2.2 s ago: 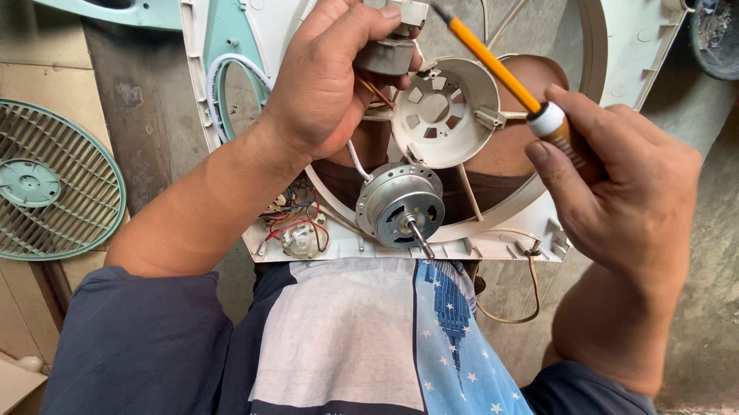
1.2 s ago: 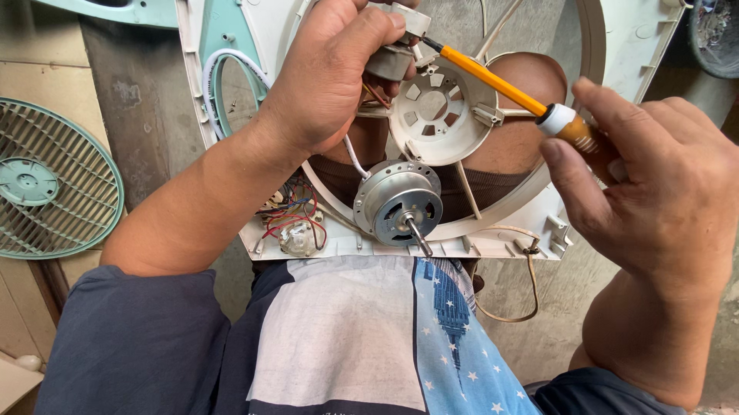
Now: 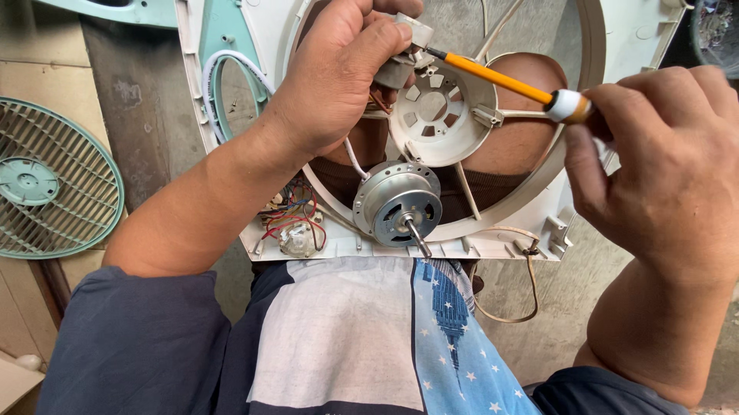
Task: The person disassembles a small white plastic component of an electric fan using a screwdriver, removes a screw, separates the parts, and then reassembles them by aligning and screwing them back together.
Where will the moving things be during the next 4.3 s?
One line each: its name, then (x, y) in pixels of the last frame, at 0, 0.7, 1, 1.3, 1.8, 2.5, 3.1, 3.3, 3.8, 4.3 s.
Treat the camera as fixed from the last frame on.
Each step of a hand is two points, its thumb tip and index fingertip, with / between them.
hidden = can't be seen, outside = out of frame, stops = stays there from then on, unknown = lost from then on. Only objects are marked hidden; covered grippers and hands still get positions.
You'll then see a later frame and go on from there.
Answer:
orange screwdriver: (548, 99) (546, 96) (544, 105) (539, 104) (538, 108) (558, 22) (534, 11) (545, 9) (503, 69) (536, 42)
small round gray motor: (391, 71) (392, 67) (392, 70) (391, 70) (390, 71) (396, 57) (400, 70) (403, 65) (408, 70) (412, 70)
white plastic coupling: (413, 32) (412, 26) (413, 30) (410, 31) (410, 32) (434, 42) (435, 49) (439, 42) (424, 35) (428, 43)
left hand: (400, 28)/(418, 14) (401, 16)/(409, 23) (399, 23)/(406, 22) (398, 25)/(413, 11) (401, 25)/(417, 8) (420, 58)/(431, 21) (427, 66)/(428, 32) (432, 56)/(433, 22) (417, 37)/(424, 12) (425, 49)/(425, 18)
right hand: (573, 122)/(597, 99) (565, 122)/(589, 101) (561, 131)/(593, 107) (549, 139)/(588, 98) (588, 135)/(600, 122) (472, 59)/(494, 49) (450, 49)/(486, 40) (456, 45)/(494, 37) (447, 49)/(480, 49) (452, 55)/(501, 41)

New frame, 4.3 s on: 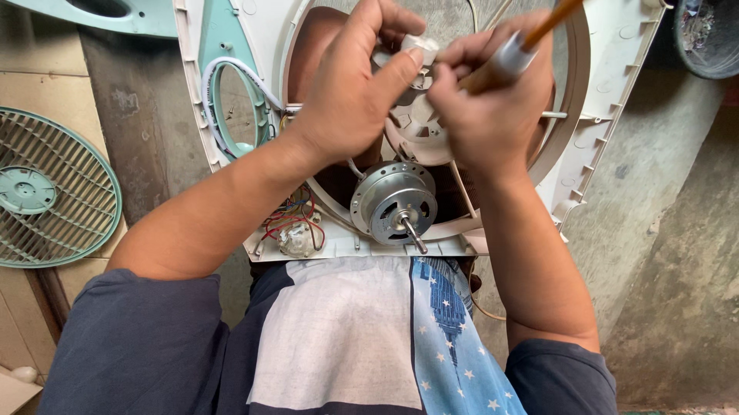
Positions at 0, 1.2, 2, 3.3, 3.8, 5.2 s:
orange screwdriver: (522, 48) (435, 114) (507, 43) (500, 48) (532, 37) (552, 55)
small round gray motor: (404, 76) (387, 74) (401, 91) (401, 87) (409, 90) (386, 59)
white plastic coupling: (419, 50) (409, 48) (422, 49) (422, 50) (431, 53) (407, 24)
left hand: (416, 56)/(416, 26) (389, 32)/(404, 48) (404, 50)/(414, 32) (405, 44)/(420, 26) (419, 57)/(423, 37) (370, 1)/(416, 9)
right hand: (442, 61)/(489, 47) (415, 63)/(445, 70) (457, 70)/(442, 79) (442, 69)/(441, 84) (451, 75)/(459, 68) (472, 70)/(470, 65)

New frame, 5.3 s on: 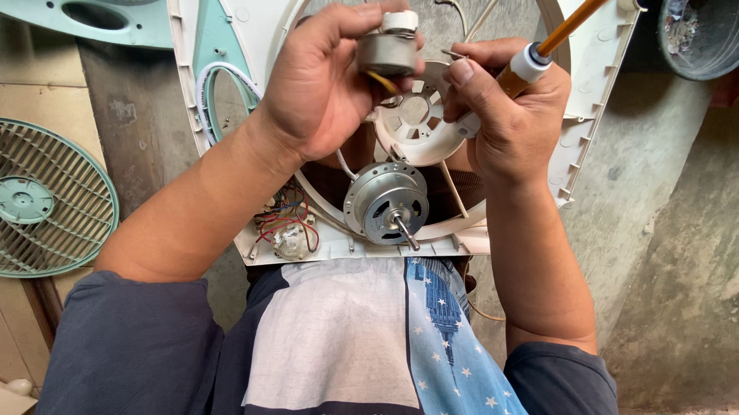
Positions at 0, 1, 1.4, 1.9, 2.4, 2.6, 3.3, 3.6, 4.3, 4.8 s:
orange screwdriver: (539, 53) (524, 73) (494, 51) (524, 60) (530, 56) (534, 56) (534, 41) (533, 35) (509, 27) (508, 27)
small round gray motor: (386, 54) (423, 79) (429, 76) (440, 90) (443, 71) (437, 67) (435, 76) (436, 76) (433, 61) (430, 61)
white plastic coupling: (400, 22) (447, 49) (456, 49) (470, 64) (480, 48) (477, 50) (472, 58) (471, 53) (462, 48) (461, 45)
left hand: (364, 7)/(409, 8) (391, 97)/(446, 13) (419, 76)/(446, 2) (389, 79)/(425, 26) (427, 96)/(460, 61) (428, 100)/(452, 55) (425, 95)/(445, 74) (430, 83)/(444, 79) (402, 31)/(438, 90) (405, 32)/(441, 89)
right hand: (459, 69)/(459, 65) (429, 99)/(472, 56) (408, 105)/(458, 57) (433, 112)/(467, 48) (440, 99)/(477, 45) (467, 93)/(502, 13) (478, 77)/(475, 53) (482, 74)/(475, 59) (481, 60)/(465, 49) (481, 57)/(463, 54)

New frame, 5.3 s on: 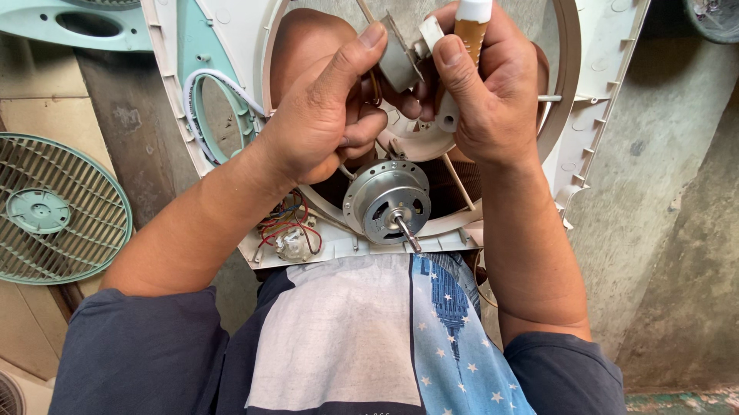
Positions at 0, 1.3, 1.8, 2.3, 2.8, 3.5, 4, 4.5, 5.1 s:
orange screwdriver: (475, 12) (493, 14) (504, 24) (527, 38) (500, 71) (449, 98) (453, 102) (533, 96) (520, 119)
small round gray motor: (396, 58) (366, 50) (387, 77) (398, 94) (388, 93) (386, 62) (385, 34) (394, 68) (404, 49)
white plastic coupling: (431, 35) (458, 41) (463, 59) (468, 73) (463, 98) (439, 116) (442, 115) (446, 109) (446, 109)
left hand: (368, 30)/(415, 90) (338, 10)/(387, 89) (355, 28)/(425, 87) (359, 66)/(416, 83) (352, 60)/(428, 84) (350, 31)/(402, 46) (341, 18)/(398, 2) (355, 52)/(416, 37) (366, 21)/(427, 26)
right hand: (447, 45)/(435, 43) (506, 22)/(443, 42) (503, 51)/(451, 51) (492, 85)/(468, 59) (472, 109)/(475, 93) (430, 123)/(466, 105) (443, 129)/(473, 101) (510, 137)/(518, 99) (516, 150)/(538, 99)

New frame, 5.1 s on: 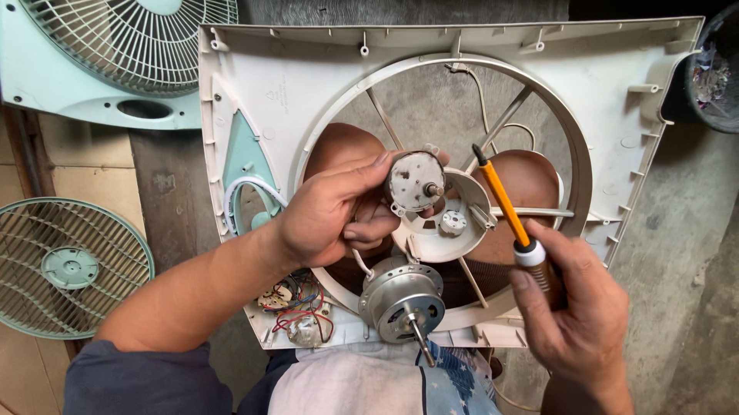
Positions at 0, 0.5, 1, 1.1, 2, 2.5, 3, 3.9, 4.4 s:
orange screwdriver: (523, 242) (521, 232) (515, 230) (516, 225) (578, 211) (511, 222) (565, 243) (475, 203) (483, 204)
small round gray motor: (416, 181) (415, 191) (415, 193) (414, 191) (423, 211) (415, 199) (417, 208) (417, 190) (417, 197)
left hand: (383, 159)/(436, 162) (384, 159)/(430, 192) (390, 157)/(423, 194) (390, 157)/(424, 196) (398, 176)/(451, 201) (389, 173)/(430, 191) (392, 182)/(442, 196) (391, 165)/(420, 210) (396, 178)/(430, 196)
right hand: (520, 268)/(539, 228) (538, 253)/(529, 222) (525, 252)/(517, 217) (523, 253)/(514, 217) (562, 237)/(582, 196) (517, 262)/(506, 204) (529, 243)/(551, 197) (432, 216)/(433, 182) (444, 206)/(449, 196)

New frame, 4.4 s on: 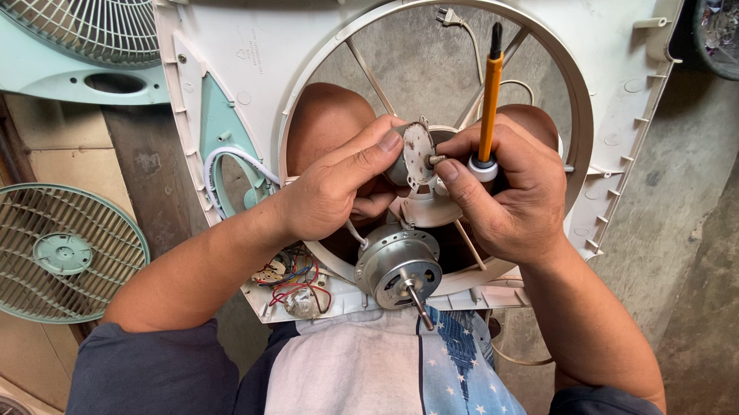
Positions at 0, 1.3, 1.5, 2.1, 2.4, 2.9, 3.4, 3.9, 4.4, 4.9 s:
orange screwdriver: (484, 159) (481, 162) (482, 152) (517, 135) (512, 135) (506, 144) (521, 173) (466, 187) (488, 172) (505, 185)
small round gray motor: (411, 156) (411, 153) (420, 143) (452, 139) (449, 136) (441, 136) (428, 152) (417, 170) (425, 153) (416, 142)
left hand: (387, 135)/(426, 154) (381, 113)/(415, 167) (382, 118)/(412, 176) (402, 177)/(405, 195) (406, 178)/(418, 186) (401, 163)/(421, 159) (409, 179)/(427, 137) (416, 136)/(393, 167) (419, 166)/(439, 116) (400, 162)/(393, 130)
right hand: (441, 164)/(447, 153) (426, 189)/(444, 135) (446, 159)/(439, 127) (489, 139)/(467, 126) (484, 141)/(465, 123) (466, 148)/(461, 125) (446, 184)/(473, 118) (397, 211)/(426, 132) (417, 181)/(446, 143) (447, 166)/(454, 159)

